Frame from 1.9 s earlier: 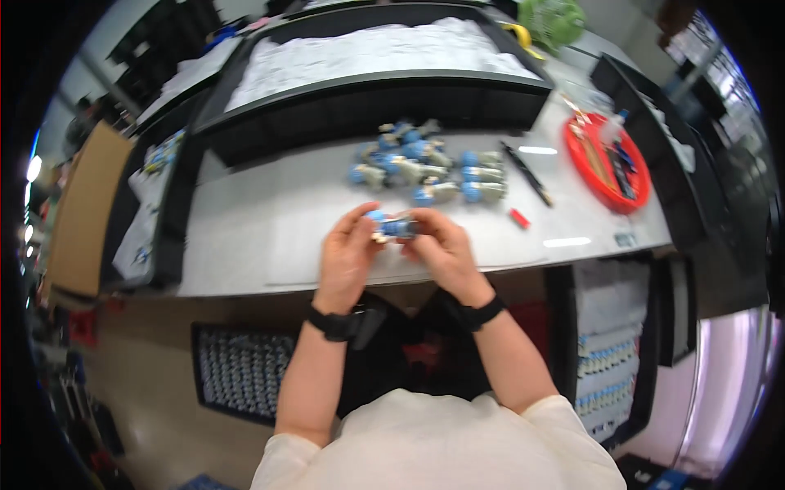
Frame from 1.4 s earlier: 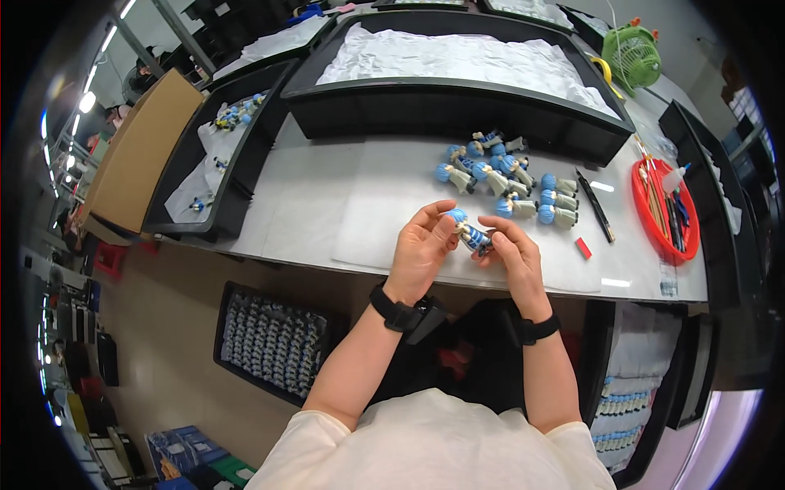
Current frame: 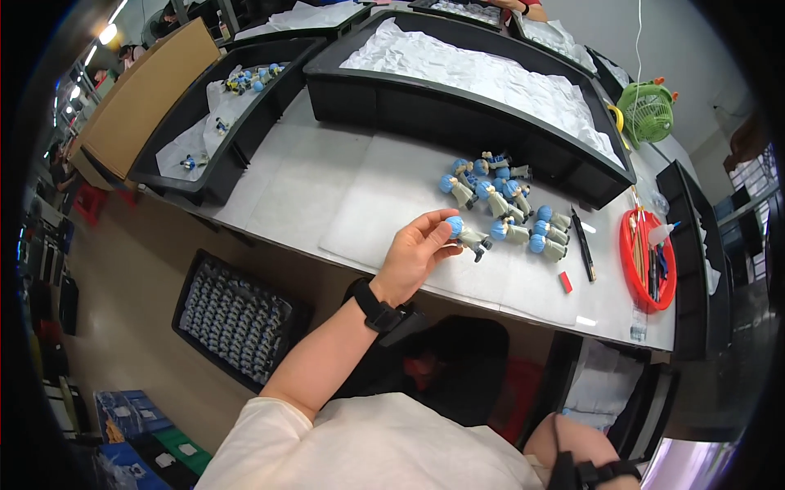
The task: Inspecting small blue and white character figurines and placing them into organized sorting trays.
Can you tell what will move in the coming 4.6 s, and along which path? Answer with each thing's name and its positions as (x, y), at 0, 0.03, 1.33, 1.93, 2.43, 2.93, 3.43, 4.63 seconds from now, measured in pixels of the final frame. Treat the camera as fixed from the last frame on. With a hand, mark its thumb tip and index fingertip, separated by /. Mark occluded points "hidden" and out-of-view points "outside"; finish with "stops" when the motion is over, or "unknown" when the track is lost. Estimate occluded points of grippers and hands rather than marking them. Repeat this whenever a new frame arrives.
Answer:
blue-haired figurine: hidden hidden (467, 233) (459, 244) (464, 247) (456, 254) (611, 389) hidden
right hand: outside outside outside outside outside (469, 279)/(471, 260) (604, 397)/(608, 393) (573, 326)/(575, 316)

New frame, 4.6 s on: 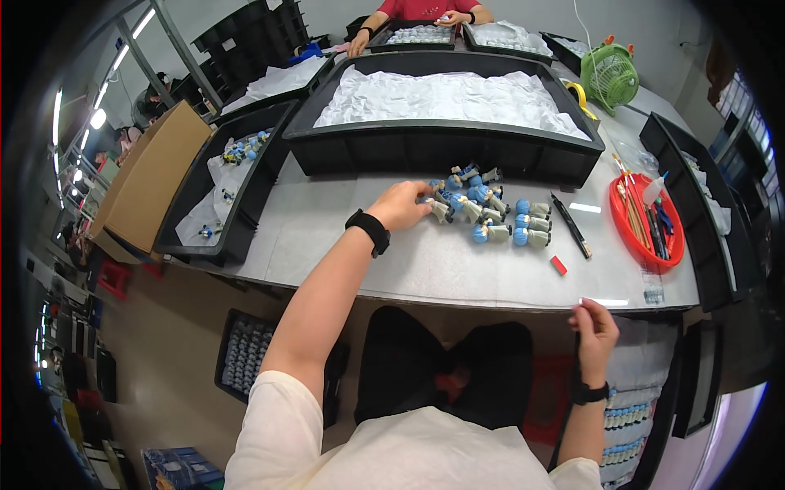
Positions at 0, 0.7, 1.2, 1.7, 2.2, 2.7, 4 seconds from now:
blue-haired figurine: (437, 208) (462, 256) (460, 255) (465, 252) (471, 259) (459, 251) (615, 403)
left hand: (428, 202)/(427, 189) (447, 251)/(453, 232) (441, 248)/(448, 228) (447, 254)/(450, 234) (456, 257)/(463, 243) (446, 264)/(441, 233) (426, 254)/(431, 242)
right hand: (582, 311)/(582, 302) (471, 264)/(470, 242) (465, 273)/(467, 252) (470, 269)/(483, 238) (471, 271)/(480, 243) (470, 266)/(474, 244) (613, 401)/(612, 405)

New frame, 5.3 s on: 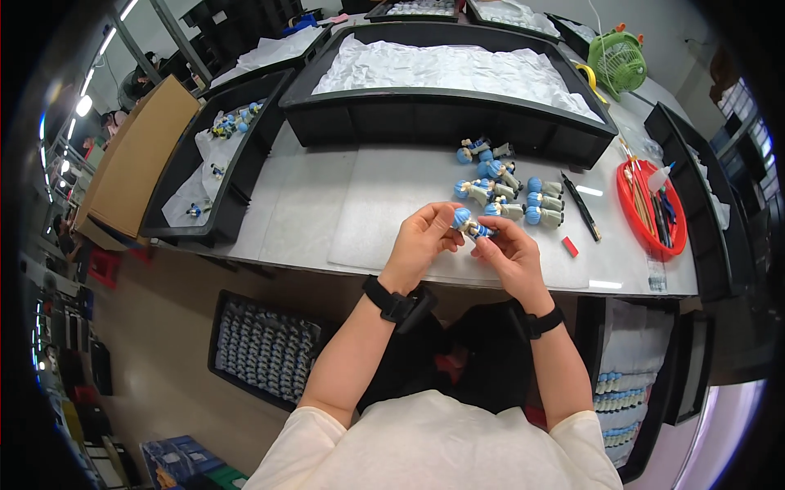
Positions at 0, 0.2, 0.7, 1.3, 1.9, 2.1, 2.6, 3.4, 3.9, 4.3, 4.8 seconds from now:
blue-haired figurine: (471, 224) (475, 228) (475, 230) (480, 232) (472, 239) (588, 262) (621, 393) hidden hidden hidden hidden
blue-haired figurine: (472, 191) (472, 191) (472, 191) (472, 191) (472, 191) (472, 191) (472, 191) (472, 191) (457, 175) (429, 219) (452, 225)
left hand: (454, 211)/(463, 211) (455, 221)/(464, 210) (457, 234)/(461, 213) (459, 230)/(472, 217) (444, 239)/(448, 215) (432, 229)/(437, 210) (427, 225)/(432, 209) (439, 221)/(446, 205) (449, 185)/(451, 169) (412, 219)/(419, 191) (432, 222)/(435, 204)
right hand: (481, 244)/(481, 222) (480, 246)/(482, 223) (486, 248)/(498, 217) (485, 253)/(500, 214) (484, 250)/(487, 231) (590, 273)/(597, 260) (619, 390)/(622, 392) (634, 328)/(643, 322) (584, 310)/(586, 298) (501, 272)/(502, 252) (471, 240)/(462, 225)

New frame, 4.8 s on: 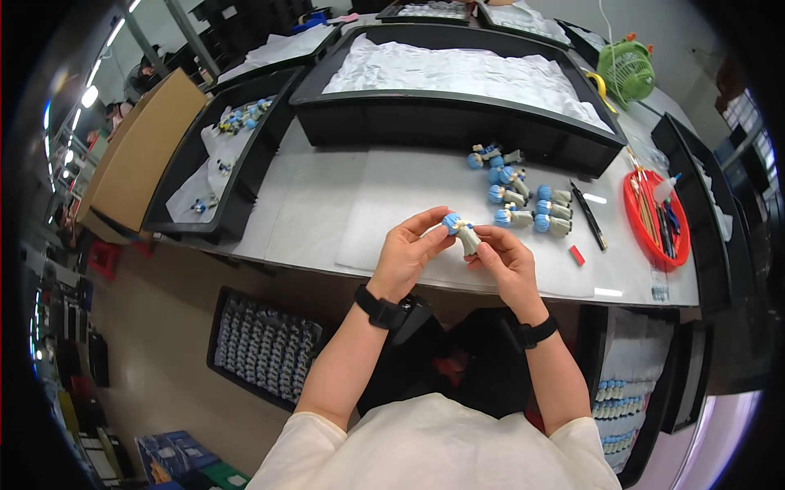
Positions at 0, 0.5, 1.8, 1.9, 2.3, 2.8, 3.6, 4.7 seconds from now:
blue-haired figurine: (462, 232) (468, 236) (469, 241) (470, 242) (472, 241) (470, 248) (626, 400) hidden
left hand: (443, 228)/(446, 209) (452, 231)/(459, 216) (453, 245)/(463, 222) (453, 244)/(465, 223) (455, 243)/(464, 225) (449, 249)/(454, 226) (427, 231)/(433, 217) (537, 208)/(521, 173)
right hand: (480, 247)/(472, 231) (480, 255)/(485, 228) (477, 261)/(484, 233) (478, 261)/(484, 234) (480, 259)/(483, 235) (476, 261)/(476, 243) (619, 397)/(624, 397) (577, 266)/(586, 228)

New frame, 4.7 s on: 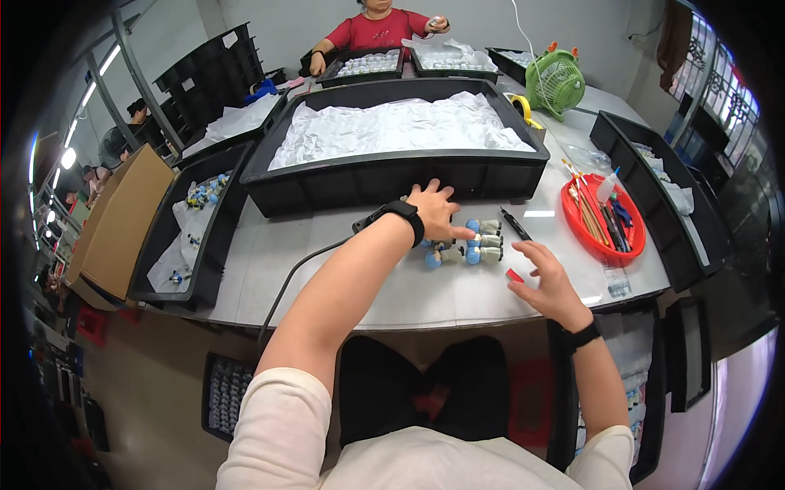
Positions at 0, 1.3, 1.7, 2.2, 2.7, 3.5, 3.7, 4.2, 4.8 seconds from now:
blue-haired figurine: hidden (357, 233) (389, 280) (399, 283) (398, 282) (396, 280) (396, 280) (410, 290) (631, 392)
left hand: (469, 239)/(453, 210) (354, 246)/(358, 224) (365, 274)/(376, 263) (375, 278)/(383, 265) (380, 285)/(381, 264) (380, 273)/(388, 266) (378, 274)/(386, 267) (359, 289)/(361, 273) (354, 281)/(359, 270)
right hand: (516, 285)/(517, 247) (411, 299)/(406, 282) (402, 290)/(396, 275) (405, 300)/(404, 279) (407, 300)/(412, 268) (404, 310)/(411, 267) (408, 302)/(410, 269) (431, 301)/(428, 284) (629, 393)/(634, 390)

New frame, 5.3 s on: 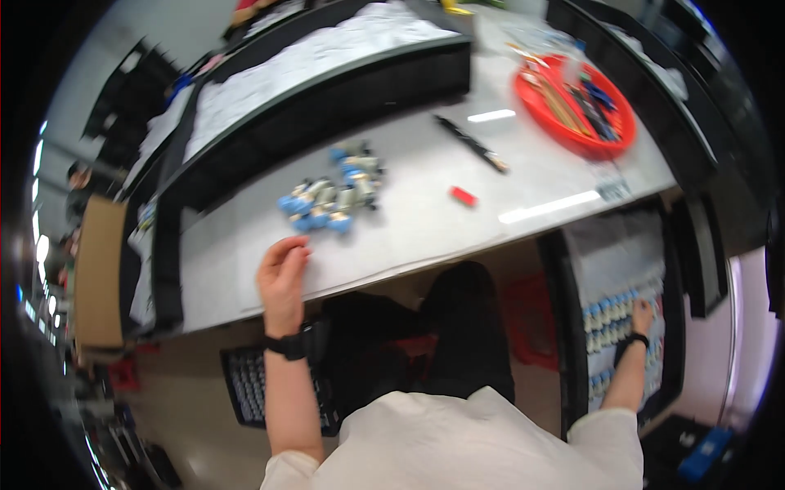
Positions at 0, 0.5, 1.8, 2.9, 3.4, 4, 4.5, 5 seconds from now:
blue-haired figurine: (309, 200) (315, 200) (310, 240) (346, 262) (388, 249) (388, 256) (390, 253) (394, 253)
left hand: (295, 253)/(295, 240) (318, 204)/(300, 209) (291, 250)/(293, 227) (338, 267)/(337, 251) (385, 262)/(386, 236) (394, 269)/(389, 242) stops
right hand: (635, 298)/(642, 298) (565, 219)/(563, 207) (331, 256)/(323, 224) (471, 193)/(465, 178) (464, 213)/(459, 196) (400, 241)/(397, 233) (402, 233)/(407, 231) (405, 227)/(414, 227)

